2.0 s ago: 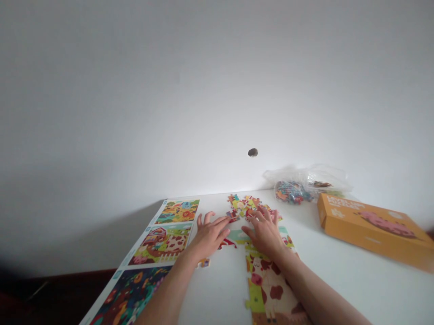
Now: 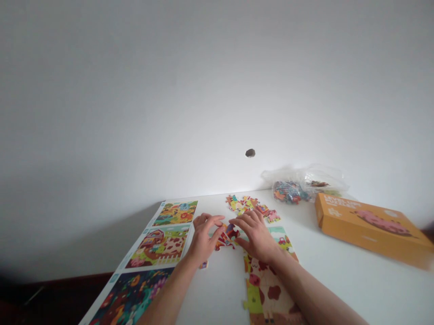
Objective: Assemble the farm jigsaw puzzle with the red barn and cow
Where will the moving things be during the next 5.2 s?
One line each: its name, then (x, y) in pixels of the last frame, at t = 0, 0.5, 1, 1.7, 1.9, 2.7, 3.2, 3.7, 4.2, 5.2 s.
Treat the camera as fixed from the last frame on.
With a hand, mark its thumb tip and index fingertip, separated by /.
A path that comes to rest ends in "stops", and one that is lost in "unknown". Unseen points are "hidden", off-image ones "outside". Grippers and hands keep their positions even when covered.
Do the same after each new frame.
red barn edge puzzle piece with purple and orange patch: (229, 232) (231, 225) (230, 225) (230, 223) (231, 224) (230, 223) (230, 223) (231, 223) (231, 223) (225, 256)
left hand: (223, 227)/(224, 219) (226, 235)/(226, 220) (223, 233)/(224, 220) (209, 223)/(214, 215) (206, 223)/(212, 216) (207, 223)/(212, 218) (207, 223)/(213, 219) (207, 223)/(213, 219) (206, 223)/(213, 220) (201, 211)/(212, 213)
right hand: (237, 239)/(230, 223) (237, 234)/(237, 220) (238, 235)/(236, 220) (237, 234)/(238, 220) (238, 234)/(238, 219) (238, 234)/(238, 219) (238, 234)/(238, 219) (238, 234)/(238, 219) (238, 233)/(238, 219) (232, 270)/(231, 247)

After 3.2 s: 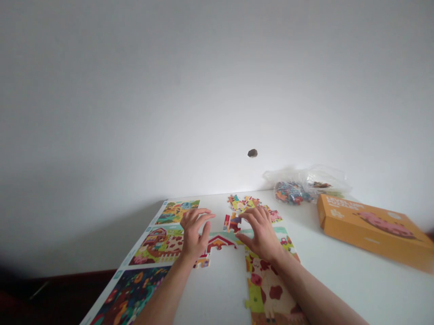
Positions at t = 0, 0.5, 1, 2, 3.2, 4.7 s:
red barn edge puzzle piece with purple and orange patch: (232, 222) (232, 223) (232, 223) (226, 255) (197, 280) (195, 283)
left hand: (209, 222)/(215, 218) (209, 222)/(215, 219) (208, 222)/(215, 219) (203, 211)/(214, 212) stops
right hand: (239, 233)/(240, 218) (239, 233)/(240, 219) (239, 233)/(239, 219) (234, 269)/(232, 246) (200, 296)/(205, 267) (194, 317)/(195, 285)

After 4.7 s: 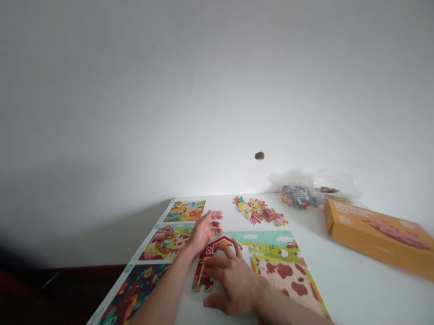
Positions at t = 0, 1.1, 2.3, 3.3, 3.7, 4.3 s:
red barn puzzle piece with horizontal stripe: (269, 215) (269, 215) (238, 226) (234, 229) stops
left hand: (212, 211)/(220, 215) (215, 214)/(222, 216) (228, 233)/(229, 212) (231, 238)/(232, 222) stops
right hand: (202, 313)/(202, 283) (218, 267)/(215, 260) (245, 235)/(244, 214) (241, 239)/(237, 220) stops

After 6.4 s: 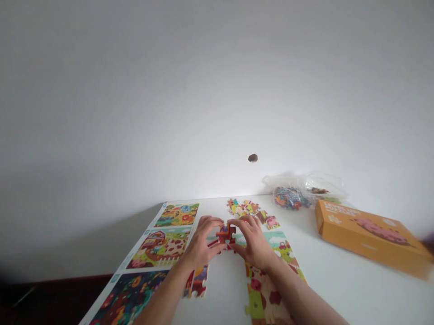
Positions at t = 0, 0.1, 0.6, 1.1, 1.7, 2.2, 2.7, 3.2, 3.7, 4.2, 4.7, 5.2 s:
right hand: (235, 245)/(229, 224) (236, 245)/(230, 224) (236, 244)/(230, 223) (235, 244)/(229, 223) (236, 245)/(228, 223) (232, 254)/(216, 244) (233, 287)/(212, 281) (234, 243)/(229, 222) (232, 243)/(231, 227) stops

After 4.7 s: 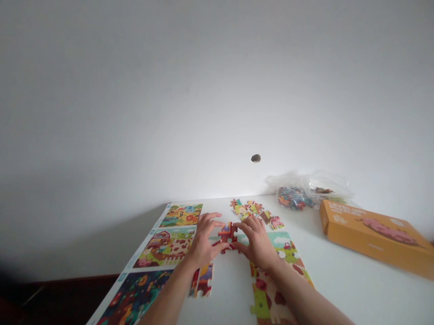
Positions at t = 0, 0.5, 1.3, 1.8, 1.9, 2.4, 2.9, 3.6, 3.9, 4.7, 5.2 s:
red barn puzzle piece with horizontal stripe: (228, 234) (227, 235) (218, 259) (220, 258) (220, 258) (220, 258) (220, 257) (220, 254) (224, 243) (217, 280) (218, 281)
left hand: (225, 241)/(223, 228) (226, 243)/(223, 229) (208, 234)/(219, 241) (209, 238)/(218, 247) (208, 238)/(217, 247) (209, 239)/(218, 248) (210, 240)/(218, 249) (210, 239)/(218, 249) (215, 234)/(223, 237) (205, 231)/(203, 258) (207, 230)/(198, 264)
right hand: (235, 243)/(233, 227) (235, 244)/(233, 227) (224, 278)/(226, 257) (226, 276)/(225, 255) (226, 277)/(227, 257) (225, 276)/(225, 254) (226, 277)/(226, 255) (228, 274)/(226, 252) (230, 256)/(229, 239) (228, 302)/(228, 273) (229, 304)/(228, 274)

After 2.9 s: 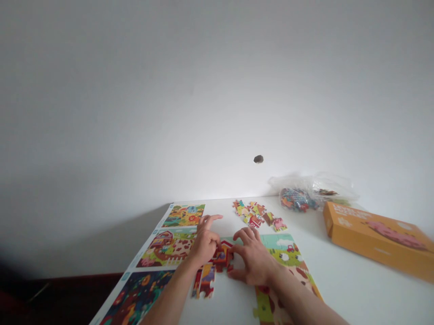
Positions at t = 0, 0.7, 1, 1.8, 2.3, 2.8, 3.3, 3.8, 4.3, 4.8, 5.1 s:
red barn puzzle piece with horizontal stripe: (222, 258) (223, 255) (227, 244) (220, 281) stops
left hand: (212, 240)/(220, 250) (212, 240)/(221, 250) (218, 235)/(225, 238) (207, 231)/(205, 259) (210, 231)/(201, 264) (212, 234)/(202, 263) (204, 223)/(193, 245) (200, 218)/(199, 225) (205, 229)/(197, 224) (210, 227)/(207, 219) (226, 252)/(230, 242)
right hand: (228, 279)/(229, 256) (230, 275)/(229, 253) (232, 257)/(232, 240) (231, 304)/(231, 274) (231, 306)/(230, 275) (233, 300)/(231, 273) (234, 290)/(222, 265) (235, 292)/(225, 272) (236, 293)/(229, 280) (243, 252)/(240, 250) (270, 223)/(272, 218)

